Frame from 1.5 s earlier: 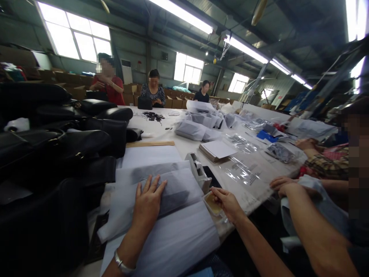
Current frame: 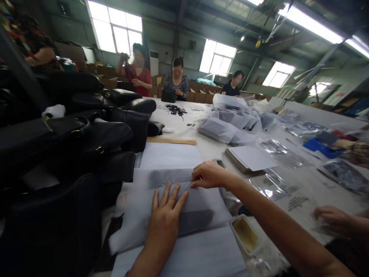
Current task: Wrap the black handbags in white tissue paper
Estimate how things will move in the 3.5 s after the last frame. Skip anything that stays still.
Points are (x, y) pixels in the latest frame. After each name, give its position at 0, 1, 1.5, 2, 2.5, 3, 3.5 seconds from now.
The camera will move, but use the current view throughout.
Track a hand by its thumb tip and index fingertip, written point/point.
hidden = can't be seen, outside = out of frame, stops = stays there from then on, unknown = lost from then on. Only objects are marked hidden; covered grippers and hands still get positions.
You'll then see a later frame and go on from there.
left hand: (172, 206)/(187, 193) (174, 206)/(186, 193) (175, 206)/(186, 193) (176, 202)/(184, 185) (160, 190)/(162, 171) (158, 191)/(158, 170) (158, 192)/(161, 173)
right hand: (192, 186)/(196, 184) (240, 191)/(236, 192) (245, 216)/(240, 215) (264, 217)/(253, 210) (188, 209)/(192, 208) (164, 191)/(171, 186) (184, 168)/(188, 168)

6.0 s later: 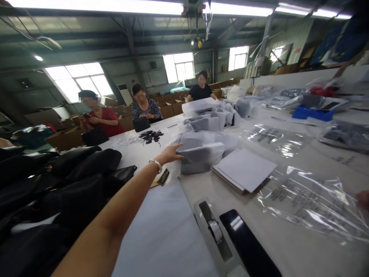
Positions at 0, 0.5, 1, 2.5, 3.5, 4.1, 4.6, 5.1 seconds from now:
left hand: (184, 158)/(183, 146) (159, 205)/(161, 187) unknown

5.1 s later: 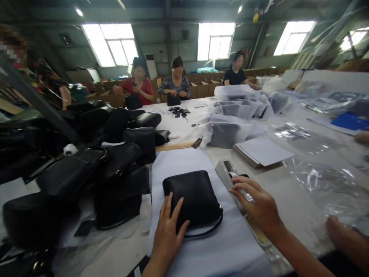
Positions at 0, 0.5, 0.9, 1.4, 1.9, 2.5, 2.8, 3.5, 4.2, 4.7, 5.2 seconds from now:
white tissue paper sheet: (202, 235) (202, 235) (177, 167) (185, 168) (187, 183) (192, 189) (192, 195) (191, 197) (193, 204) stops
left hand: (181, 218)/(181, 198) (180, 221)/(181, 200) (182, 220)/(180, 200) (173, 168)/(176, 151) (180, 204)/(185, 202) (196, 215)/(196, 197) (196, 228)/(200, 210) (197, 227)/(198, 209) (194, 237)/(202, 205) (187, 212)/(195, 202) (186, 209)/(187, 208)
right hand: (234, 191)/(234, 189) (185, 158)/(184, 152) (186, 152)/(184, 153) (199, 178)/(193, 176) (202, 191)/(192, 189) (214, 207)/(201, 203) (227, 259)/(219, 243) (224, 267)/(222, 267) (206, 207)/(205, 208) (206, 217)/(202, 208) (208, 198)/(206, 199)

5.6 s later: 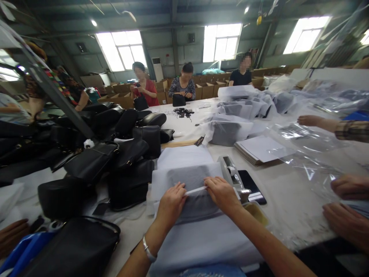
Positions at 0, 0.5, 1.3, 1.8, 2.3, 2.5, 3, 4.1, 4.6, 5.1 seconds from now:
left hand: (185, 195)/(187, 194) (184, 195)/(184, 195) (177, 187)/(176, 187) (177, 184)/(175, 186) (191, 195)/(195, 187) (190, 194)/(194, 184) stops
right hand: (207, 186)/(204, 186) (202, 187)/(199, 188) (201, 183)/(200, 183) (198, 180)/(200, 181) (202, 173)/(201, 171) (224, 171)/(223, 166) (240, 183)/(238, 184) (260, 196)/(249, 193) (204, 176)/(207, 175) (220, 159)/(221, 158)

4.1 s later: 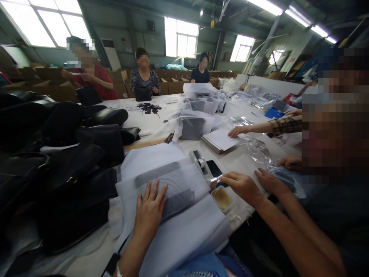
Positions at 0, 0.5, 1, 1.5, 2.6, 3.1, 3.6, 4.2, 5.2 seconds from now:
black leather handbag: (165, 190) (165, 190) (165, 190) (165, 190) (165, 190) (165, 190) (165, 190) (168, 191) (153, 160)
white tissue paper sheet: (164, 190) (164, 190) (164, 190) (164, 190) (164, 190) (164, 190) (164, 190) (167, 191) (153, 160)
left hand: (163, 197)/(166, 186) (161, 198)/(167, 185) (161, 198)/(167, 186) (162, 197)/(167, 186) (162, 196)/(165, 183) (144, 191)/(143, 176) (142, 193)/(139, 176) (158, 179)/(157, 167) unknown
right hand: (226, 182)/(217, 181) (177, 174)/(179, 172) (191, 154)/(191, 153) (211, 173)/(209, 175) (225, 186)/(217, 184) (156, 190)/(162, 188) (148, 189)/(148, 176) (175, 200)/(169, 185) (173, 158)/(177, 140)

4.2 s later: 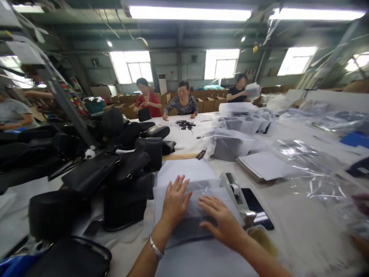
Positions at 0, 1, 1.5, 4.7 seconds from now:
black leather handbag: (195, 209) (189, 170) (218, 145) (133, 205)
white tissue paper sheet: (195, 209) (189, 170) (217, 146) (158, 179)
right hand: (202, 221)/(198, 203) (203, 176)/(209, 159) (228, 151)/(229, 150) (217, 150)/(218, 150)

